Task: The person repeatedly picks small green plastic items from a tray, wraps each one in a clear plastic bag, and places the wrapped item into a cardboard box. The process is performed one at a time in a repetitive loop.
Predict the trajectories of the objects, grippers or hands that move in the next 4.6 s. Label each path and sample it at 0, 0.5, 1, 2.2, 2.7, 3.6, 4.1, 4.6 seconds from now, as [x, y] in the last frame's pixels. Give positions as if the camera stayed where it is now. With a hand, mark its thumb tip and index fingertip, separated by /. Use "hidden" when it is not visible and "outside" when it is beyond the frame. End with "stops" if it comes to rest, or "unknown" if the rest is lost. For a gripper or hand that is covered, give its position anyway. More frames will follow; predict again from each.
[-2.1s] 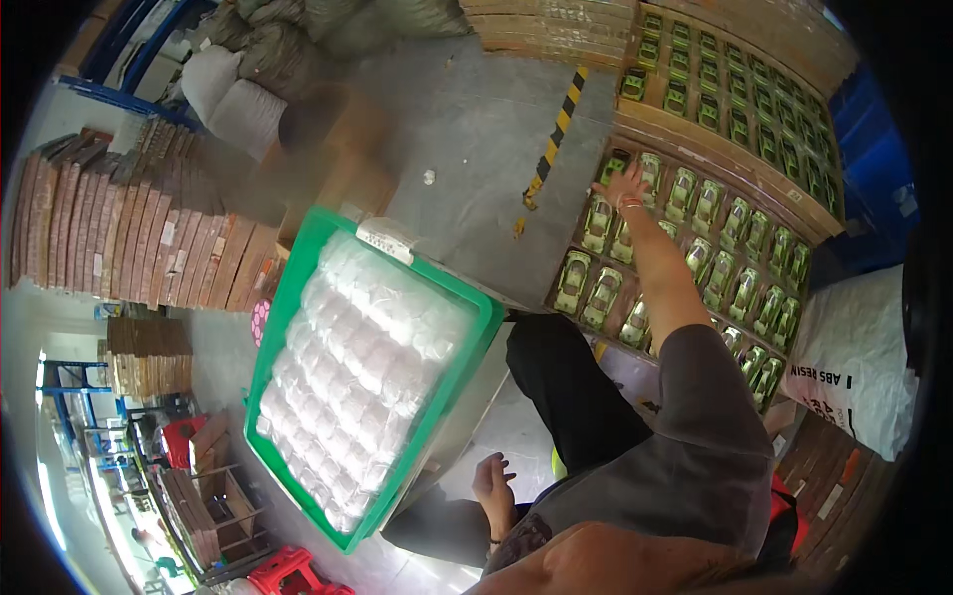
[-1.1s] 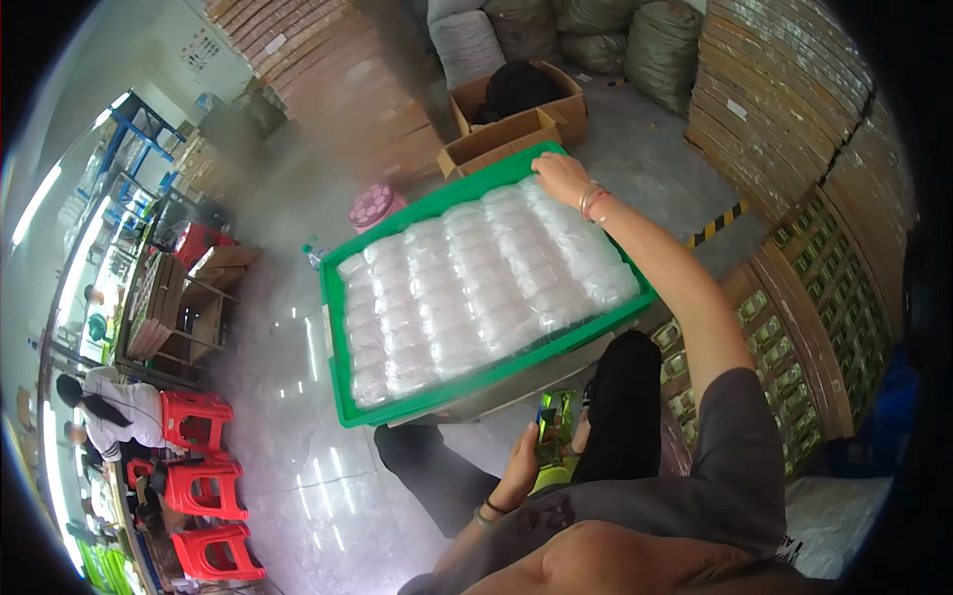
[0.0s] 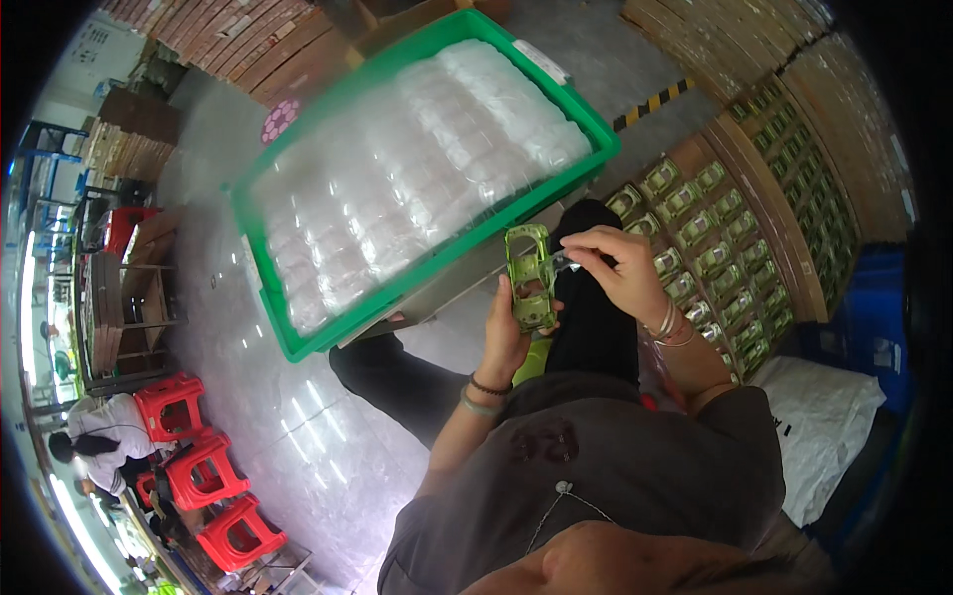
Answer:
green toy car shell: [530, 278] [540, 287] [538, 289] [668, 221] [680, 152] hidden hidden hidden
cardboard tray of green car shells: [797, 171] [797, 171] [797, 171] [797, 171] [798, 176] [752, 236] [705, 272] [710, 263]
green toy car shell: [740, 111] [740, 111] [740, 111] [740, 111] [740, 111] [662, 193] [612, 211] [620, 202]
green toy car shell: [763, 142] [763, 142] [763, 142] [763, 142] [763, 142] [686, 225] [633, 244] [641, 236]
green toy car shell: [778, 167] [778, 167] [778, 167] [778, 167] [778, 167] [708, 252] [654, 274] [659, 266]
green toy car shell: [794, 193] [794, 193] [794, 193] [794, 193] [794, 193] [731, 276] [675, 301] [682, 293]
green toy car shell: [808, 217] [808, 217] [808, 217] [808, 217] [808, 217] [752, 301] [692, 331] [694, 327]
clear plastic window piece: [557, 260] [539, 268] [533, 271] hidden hidden hidden hidden hidden
left hand: [499, 277]/[540, 279] [507, 283]/[543, 288] [523, 284]/[538, 274] [554, 292]/[556, 287] [511, 307]/[517, 308] [509, 324]/[514, 321] [477, 342]/[485, 339] [477, 354]/[484, 350]
right hand: [574, 257]/[567, 241] [543, 266]/[534, 253] [540, 275]/[526, 257] [663, 231]/[661, 236] [733, 179]/[747, 175] [701, 303]/[702, 297] [642, 324]/[644, 313] [648, 319]/[654, 308]

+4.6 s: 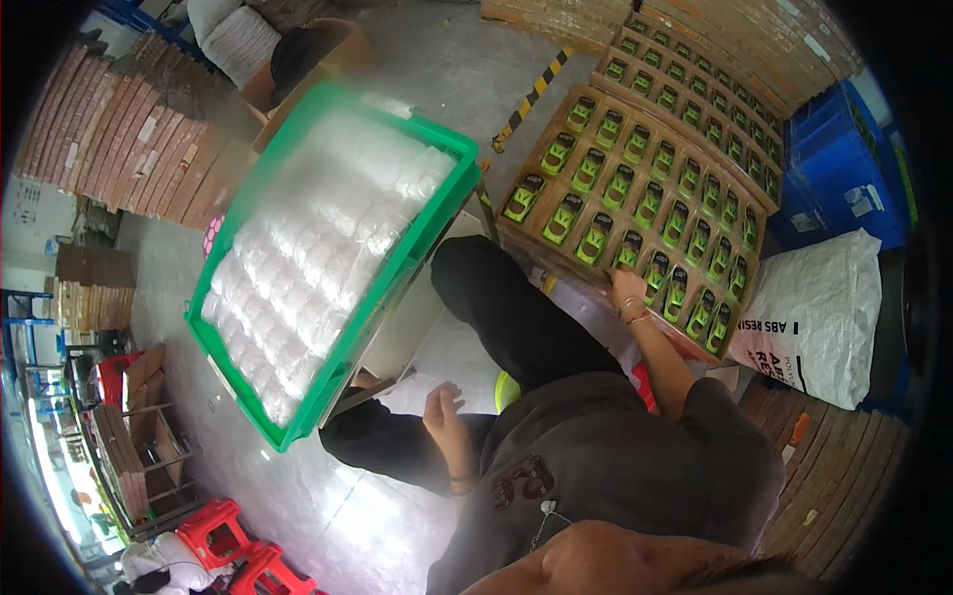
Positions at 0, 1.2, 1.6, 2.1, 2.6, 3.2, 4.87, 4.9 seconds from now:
green toy car shell: [523, 198] [452, 327] [431, 341] [435, 334] [434, 343] [444, 341] [534, 269] [540, 255]
green toy car shell: [594, 238] [575, 248] stops
green toy car shell: [654, 278] [635, 285] stops
clear plastic window piece: hidden hidden hidden [433, 276] [430, 329] [438, 327] hidden hidden
left hand: [446, 393]/[452, 387] [443, 349]/[470, 323] [428, 366]/[443, 341] [434, 350]/[453, 334] [418, 357]/[449, 328] [419, 354]/[448, 324] [471, 337]/[468, 327] [467, 341]/[465, 331]
right hand: [607, 291]/[610, 279] [429, 256]/[429, 231] [423, 182]/[424, 183] [434, 235]/[425, 222] [437, 316]/[426, 311] [433, 310]/[423, 303] [528, 276]/[525, 278] [537, 261]/[535, 265]

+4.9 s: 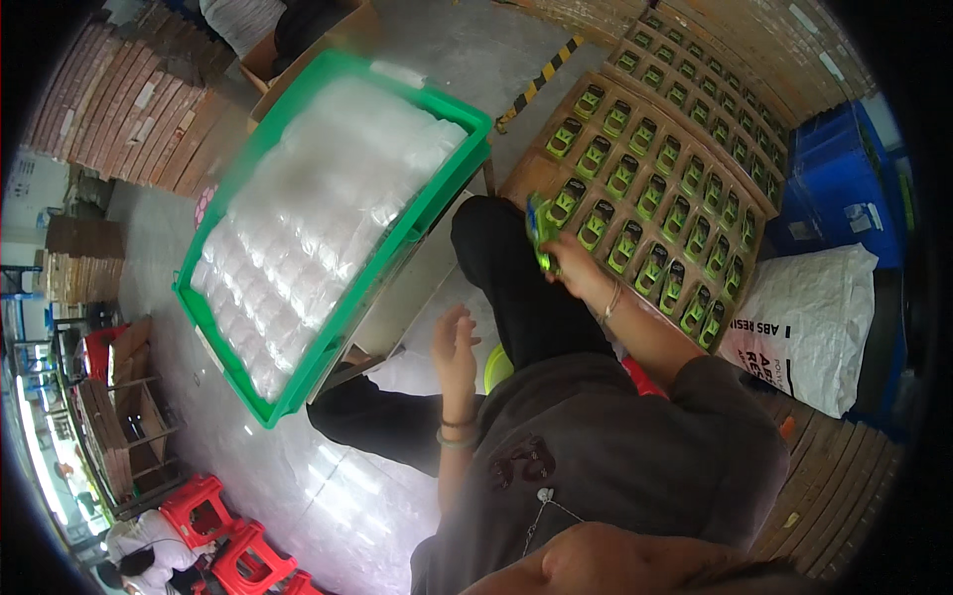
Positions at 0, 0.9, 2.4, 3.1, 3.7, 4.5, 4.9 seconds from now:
green toy car shell: [542, 235] [531, 178] stops
green toy car shell: [566, 202] [576, 212] [433, 316] [436, 319] [436, 319] [435, 320] [449, 309]
clear plastic window piece: hidden hidden [420, 309] [431, 306] [439, 310] [439, 310] [447, 300]
left hand: [464, 317]/[463, 306] [476, 331]/[456, 307] [407, 338]/[429, 303] [427, 326]/[431, 305] [431, 316]/[433, 314] [436, 314]/[439, 316] [444, 305]/[445, 310]
right hand: [539, 241]/[536, 244] [579, 210]/[567, 192] [430, 288]/[421, 281] [438, 291]/[421, 278] [442, 310]/[448, 305] [446, 305]/[436, 289] [456, 300]/[464, 299]

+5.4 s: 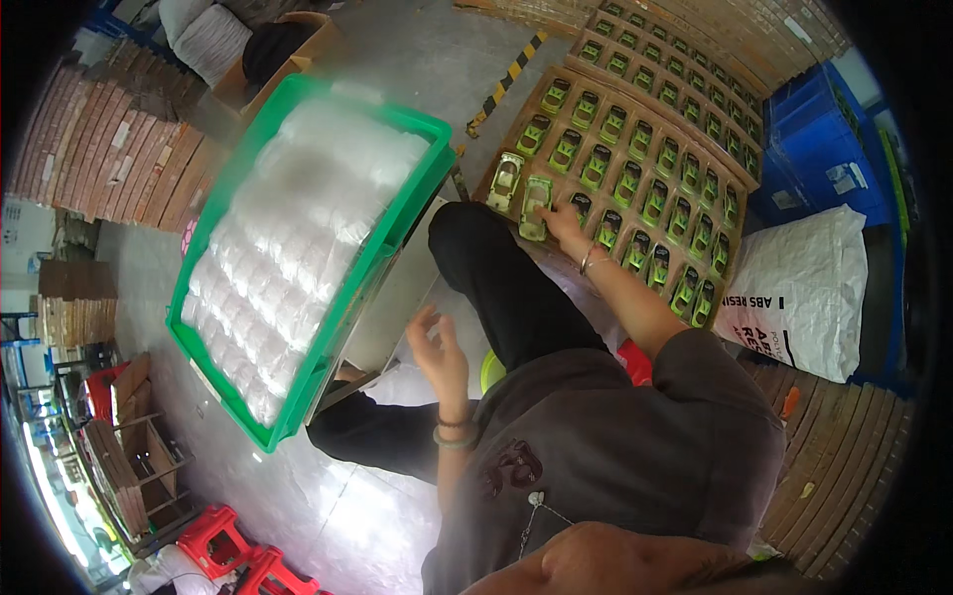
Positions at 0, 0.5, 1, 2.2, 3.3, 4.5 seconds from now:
green toy car shell: [578, 210] [577, 215] [461, 362] [411, 337] [428, 338] [438, 317]
clear plastic window piece: hidden hidden hidden [398, 309] [416, 327] [435, 310]
left hand: [446, 319]/[433, 309] [449, 332]/[447, 324] [455, 354]/[455, 333] [405, 344]/[416, 327] [405, 340]/[433, 323] [432, 316]/[435, 317]
right hand: [535, 207]/[538, 211] [578, 216]/[579, 197] [426, 294]/[413, 284] [405, 278]/[398, 286] [416, 318]/[400, 317] [440, 310]/[449, 305]

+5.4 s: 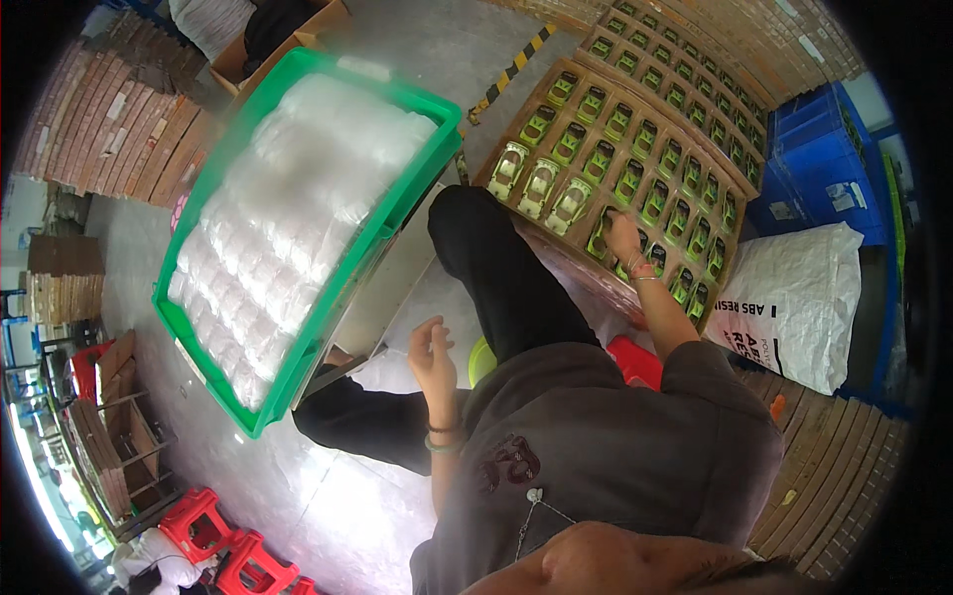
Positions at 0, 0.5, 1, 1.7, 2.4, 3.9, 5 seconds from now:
green toy car shell: [603, 232] [561, 252] [409, 349] [387, 351] [365, 370] [405, 353] [454, 290]
clear plastic window piece: hidden hidden hidden hidden [381, 331] [409, 325] [453, 281]
left hand: [438, 326]/[440, 317] [481, 331]/[447, 296] [426, 338]/[432, 323] [387, 323]/[407, 306] [372, 353]/[404, 321] [407, 329]/[411, 330] [458, 292]/[454, 287]
right hand: [599, 228]/[606, 215] [565, 243]/[554, 228] [330, 162]/[317, 153] [410, 218]/[393, 202] [382, 302]/[365, 306] [408, 325]/[392, 323] [467, 289]/[472, 279]

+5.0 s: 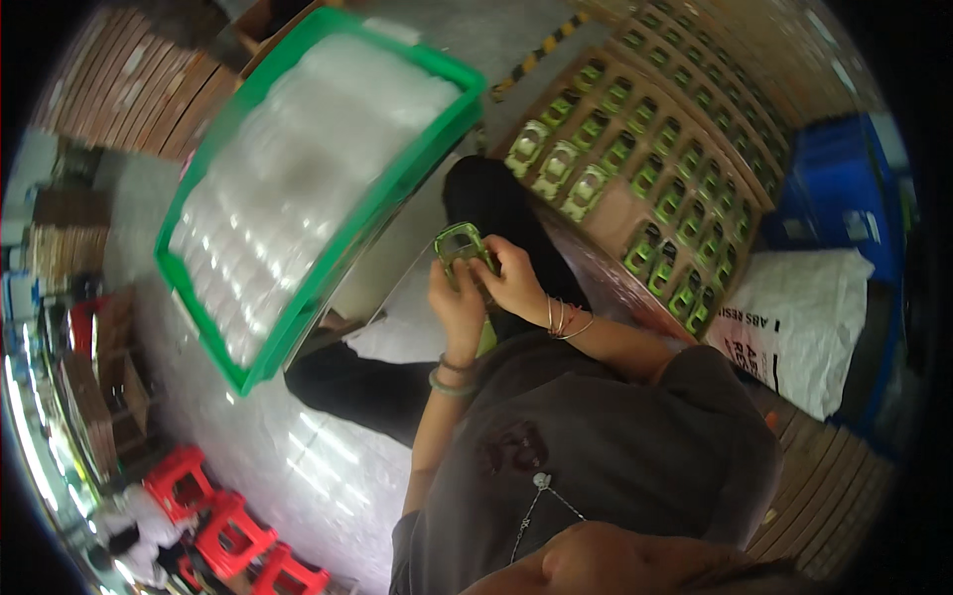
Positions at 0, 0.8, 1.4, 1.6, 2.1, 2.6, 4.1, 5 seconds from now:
green toy car shell: [463, 259] [618, 216] stops
green toy car shell: [642, 248] [643, 247] [526, 276] [449, 319] [394, 332] [382, 307] [410, 305] [456, 264]
clear plastic window piece: hidden hidden hidden hidden hidden [401, 242] [424, 282] [451, 258]
left hand: [466, 262]/[462, 257] [450, 292]/[457, 286] [499, 284]/[474, 244] [458, 297]/[459, 277] [410, 308]/[420, 297] [382, 293]/[421, 272] [421, 284]/[430, 276] [455, 267]/[457, 265]
right hand: [476, 260]/[481, 251] [636, 260]/[646, 245] [531, 260]/[522, 265] [454, 236]/[451, 247] [324, 104]/[317, 89] [422, 228]/[398, 219] [432, 277]/[411, 266] [462, 263]/[471, 256]

